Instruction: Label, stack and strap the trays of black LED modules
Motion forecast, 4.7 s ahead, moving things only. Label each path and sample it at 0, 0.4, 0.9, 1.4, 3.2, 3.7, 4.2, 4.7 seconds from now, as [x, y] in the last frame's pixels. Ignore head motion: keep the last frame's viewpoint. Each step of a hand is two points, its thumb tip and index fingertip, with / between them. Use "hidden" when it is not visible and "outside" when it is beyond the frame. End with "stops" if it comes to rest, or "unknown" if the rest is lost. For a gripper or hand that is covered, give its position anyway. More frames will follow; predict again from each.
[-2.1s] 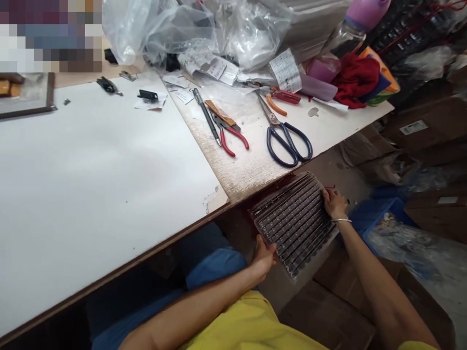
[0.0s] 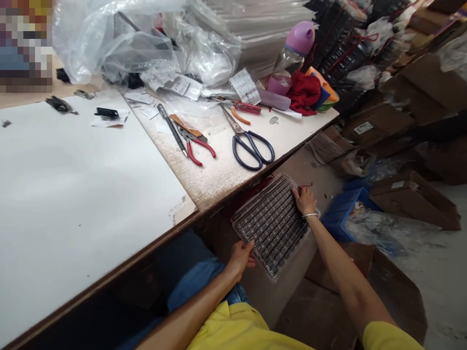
clear tray of black LED modules: [272, 225] [272, 221] [275, 221] [282, 214] hidden hidden hidden hidden
left hand: [253, 237]/[253, 246] [251, 230]/[251, 240] [252, 232]/[250, 235] [260, 220]/[254, 225] unknown

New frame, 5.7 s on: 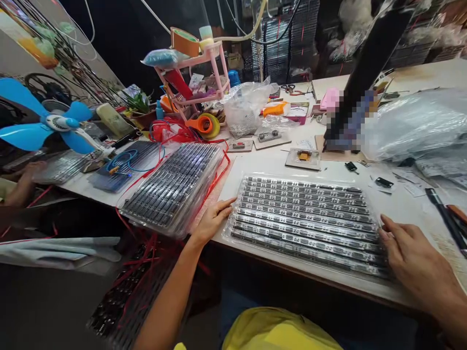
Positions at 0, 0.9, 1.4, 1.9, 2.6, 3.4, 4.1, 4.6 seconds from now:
clear ribbed plastic tray cover: [303, 218] [345, 205] [369, 199] [398, 199] [410, 184] [369, 183] [361, 186] [357, 183]
left hand: [234, 208]/[237, 197] [226, 232]/[230, 230] [238, 234]/[238, 236] [263, 264]/[270, 248] [272, 268]/[286, 258] [287, 252]/[292, 242] [295, 259]/[308, 252] [318, 285]/[333, 267]

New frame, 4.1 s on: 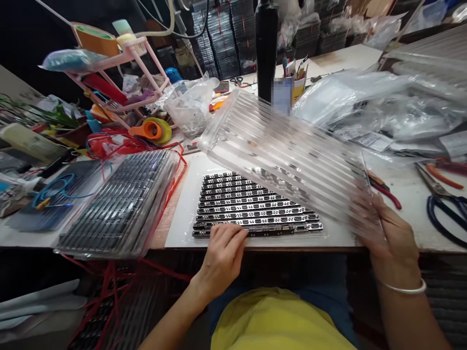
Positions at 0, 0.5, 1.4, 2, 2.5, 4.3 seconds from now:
clear ribbed plastic tray cover: [296, 163] [292, 161] [311, 134] [282, 144] [278, 144] hidden
left hand: [245, 241]/[253, 233] [267, 257]/[275, 238] [272, 241]/[286, 231] [288, 230]/[291, 231] [263, 232]/[281, 232] [272, 206]/[281, 202]
right hand: [369, 198]/[359, 184] [370, 197]/[360, 183] [374, 192]/[374, 189] [374, 195]/[364, 186] [375, 195]/[365, 185] unknown

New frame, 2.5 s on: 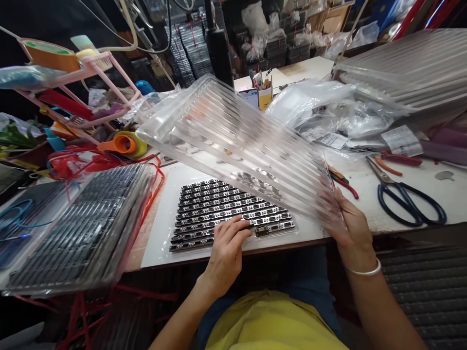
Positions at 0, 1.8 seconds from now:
left hand: [238, 238]/[254, 236] [243, 212]/[253, 207]

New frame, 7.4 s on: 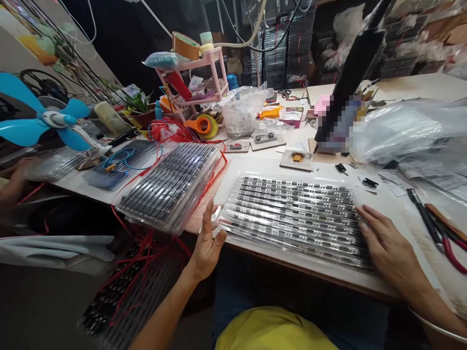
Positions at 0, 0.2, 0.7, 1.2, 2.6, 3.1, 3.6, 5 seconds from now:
clear tray of black LED modules: [296, 217] [296, 217] [297, 217] [296, 217] [311, 257] [311, 170] [304, 233] [292, 227]
clear ribbed plastic tray cover: [294, 214] [295, 214] [295, 214] [296, 214] [310, 255] [312, 170] hidden hidden
clear ribbed plastic tray cover: hidden hidden hidden hidden hidden hidden [306, 232] [291, 224]
left hand: [220, 228]/[206, 202] [223, 233]/[207, 205] [223, 231]/[209, 203] [211, 214]/[219, 204] [226, 245]/[234, 234] [235, 153]/[240, 159] [245, 190]/[239, 201] [240, 182]/[240, 188]

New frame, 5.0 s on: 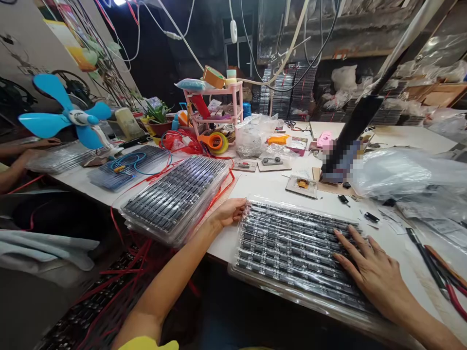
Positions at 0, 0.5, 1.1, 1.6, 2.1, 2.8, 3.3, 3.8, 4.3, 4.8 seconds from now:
clear tray of black LED modules: [299, 253] [291, 250] [286, 251] [298, 232] [285, 251] [304, 254] [303, 253] [303, 253] [303, 240] [299, 249]
clear ribbed plastic tray cover: [299, 250] [292, 248] [287, 249] [298, 231] [285, 250] [303, 250] [246, 171] [164, 193] [175, 189] [175, 189]
right hand: [339, 255]/[337, 231] [334, 249]/[333, 227] [335, 251]/[333, 227] [335, 250]/[336, 225] [335, 252]/[335, 229] [363, 255]/[365, 235] [456, 278]/[430, 240] [354, 273]/[340, 253] [399, 293]/[388, 279] [390, 267]/[380, 255]

